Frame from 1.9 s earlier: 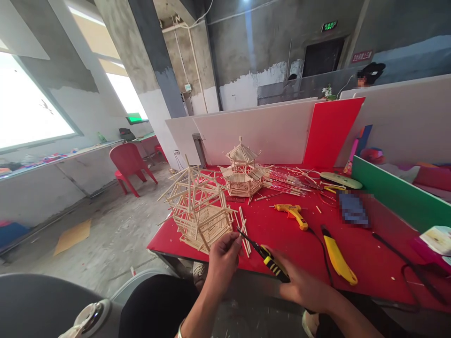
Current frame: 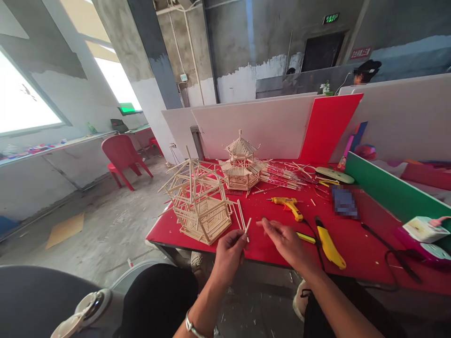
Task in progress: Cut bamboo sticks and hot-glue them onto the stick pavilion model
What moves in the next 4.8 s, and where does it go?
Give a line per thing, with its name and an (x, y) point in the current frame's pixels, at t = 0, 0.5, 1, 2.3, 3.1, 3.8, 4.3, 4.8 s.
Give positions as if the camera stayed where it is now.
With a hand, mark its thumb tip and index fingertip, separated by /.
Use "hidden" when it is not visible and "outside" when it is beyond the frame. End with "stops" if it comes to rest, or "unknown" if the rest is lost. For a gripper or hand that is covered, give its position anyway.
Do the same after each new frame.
black and yellow pliers: (290, 236) (282, 240) stops
yellow hot glue gun: (289, 205) (289, 205) (289, 205) (289, 205) (289, 205) (261, 209) (232, 214) (228, 212)
bamboo stick: (246, 231) (252, 240) (249, 251) (249, 239) hidden hidden hidden hidden
short bamboo piece: hidden hidden (252, 223) (252, 225) (239, 229) (197, 240) (191, 234) (192, 228)
left hand: (249, 233)/(250, 237) (257, 241)/(262, 248) (247, 220)/(245, 212) (242, 207)/(251, 210) (237, 225)/(240, 228) (199, 241)/(203, 242) (191, 235)/(193, 235) (192, 232)/(193, 236)
right hand: (263, 222)/(257, 230) (255, 212)/(259, 230) (253, 227)/(250, 223) (252, 228)/(251, 233) (242, 237)/(236, 231) unknown

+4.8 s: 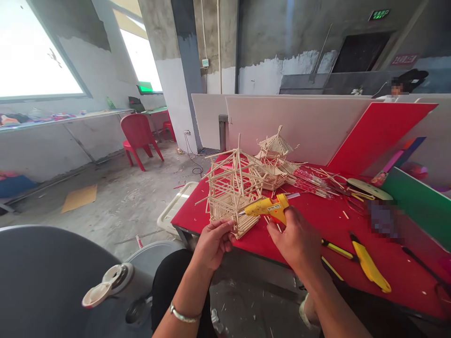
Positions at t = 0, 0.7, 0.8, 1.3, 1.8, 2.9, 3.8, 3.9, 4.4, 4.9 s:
yellow hot glue gun: (270, 207) (267, 207) (267, 207) (269, 213) (268, 206) (278, 209) (279, 214) stops
left hand: (236, 223)/(233, 226) (234, 220)/(230, 227) (234, 220)/(230, 227) (234, 219)/(230, 225) (235, 217)/(229, 224) (240, 214)/(234, 221) (237, 218)/(239, 215) stops

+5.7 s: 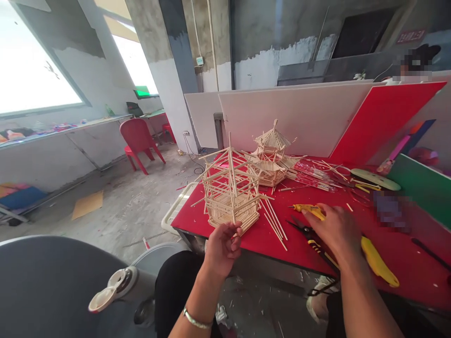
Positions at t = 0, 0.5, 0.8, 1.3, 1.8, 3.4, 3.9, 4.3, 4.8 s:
short bamboo piece: (235, 224) (236, 215) (234, 216) (235, 215) (235, 214) hidden hidden hidden hidden
left hand: (232, 224)/(240, 223) (233, 217)/(238, 220) (233, 217)/(235, 218) (234, 217)/(235, 220) (234, 217)/(235, 221) (221, 225)/(220, 216) unknown
right hand: (302, 211)/(312, 211) (239, 211)/(239, 213) (239, 211)/(239, 213) (239, 214)/(238, 216) (240, 214)/(239, 216) (256, 225)/(247, 211) (262, 224)/(255, 207) (266, 221)/(261, 201) (288, 231)/(285, 231)

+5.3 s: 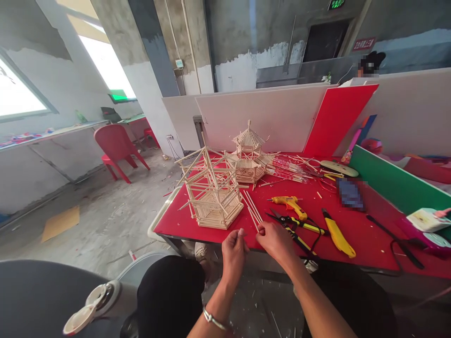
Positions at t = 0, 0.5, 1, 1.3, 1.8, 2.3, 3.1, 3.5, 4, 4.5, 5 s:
bamboo stick: (254, 222) (255, 241) (251, 243) (248, 238) (239, 238) (236, 220) (233, 218) (234, 219) (233, 220) (237, 225) (253, 228)
left hand: (244, 228)/(247, 235) (252, 230)/(251, 232) (254, 229)/(252, 228) (253, 229)/(250, 229) (233, 224)/(234, 226) (226, 220)/(231, 219) (227, 215)/(230, 214) (227, 216)/(229, 213) (231, 220)/(234, 217) (237, 223)/(238, 220) (257, 222)/(256, 224)
right hand: (263, 234)/(260, 234) (258, 253)/(256, 261) (305, 212)/(303, 212) (293, 236)/(286, 224) (262, 244)/(259, 238) (246, 234)/(237, 222) (241, 231)/(235, 221) (240, 231)/(236, 222) (239, 231)/(234, 222) (242, 244)/(237, 230) (298, 238)/(300, 221)

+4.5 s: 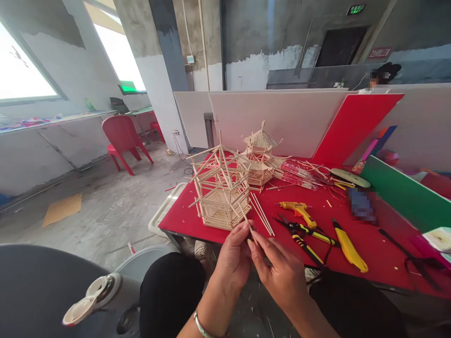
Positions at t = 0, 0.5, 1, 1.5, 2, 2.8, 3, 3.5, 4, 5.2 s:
black and yellow pliers: (300, 234) (298, 231) (317, 212) (295, 260) (291, 256) (299, 258) (295, 257) (293, 257) (300, 260) (317, 226)
bamboo stick: (249, 228) (263, 233) (265, 234) (267, 226) (274, 236) (279, 239) (276, 238) (274, 235) (270, 233) hidden
left hand: (250, 226)/(250, 223) (270, 226)/(267, 228) (275, 228)/(269, 230) (277, 227)/(273, 232) (278, 241)/(276, 256) (286, 241)/(282, 262) (282, 241)/(279, 262) (281, 239)/(277, 257) (275, 234)/(271, 249) (289, 224)/(293, 224)
right hand: (255, 248)/(250, 233) (307, 246)/(309, 228) (312, 212)/(310, 211) (304, 279)/(292, 274) (297, 272)/(285, 261) (304, 278)/(283, 253) (299, 275)/(282, 252) (296, 275)/(286, 260) (310, 288)/(290, 269) (304, 230)/(300, 228)

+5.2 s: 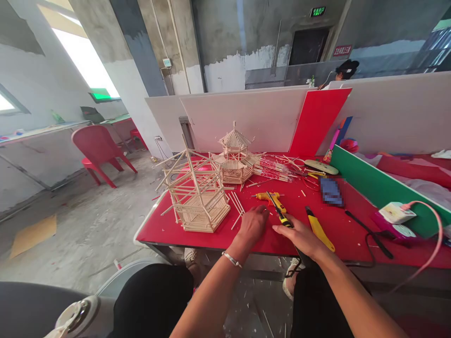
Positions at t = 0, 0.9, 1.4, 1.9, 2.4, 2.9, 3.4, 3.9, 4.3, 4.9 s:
black and yellow pliers: (283, 219) (262, 222) (254, 225) (254, 225) (254, 225) (254, 225) hidden hidden hidden hidden
yellow hot glue gun: (268, 197) (268, 197) (269, 198) (271, 200) (245, 200) (232, 198) (228, 198) stops
short bamboo piece: hidden (236, 225) (218, 228) (203, 227) (203, 217) (203, 218) (204, 221) (202, 217) (207, 217) (206, 216)
left hand: (265, 219)/(269, 219) (238, 229)/(236, 224) (223, 233)/(220, 232) (203, 228)/(203, 232) (203, 222)/(202, 221) (203, 221)/(202, 222) (203, 222)/(202, 226) (203, 220)/(202, 224) (204, 223)/(201, 223) (205, 220)/(205, 218)
right hand: (276, 224)/(274, 222) (252, 214)/(264, 205) (273, 204)/(274, 201) (263, 215)/(273, 214) (237, 215)/(255, 214) (231, 209)/(242, 204) (233, 207)/(239, 202) stops

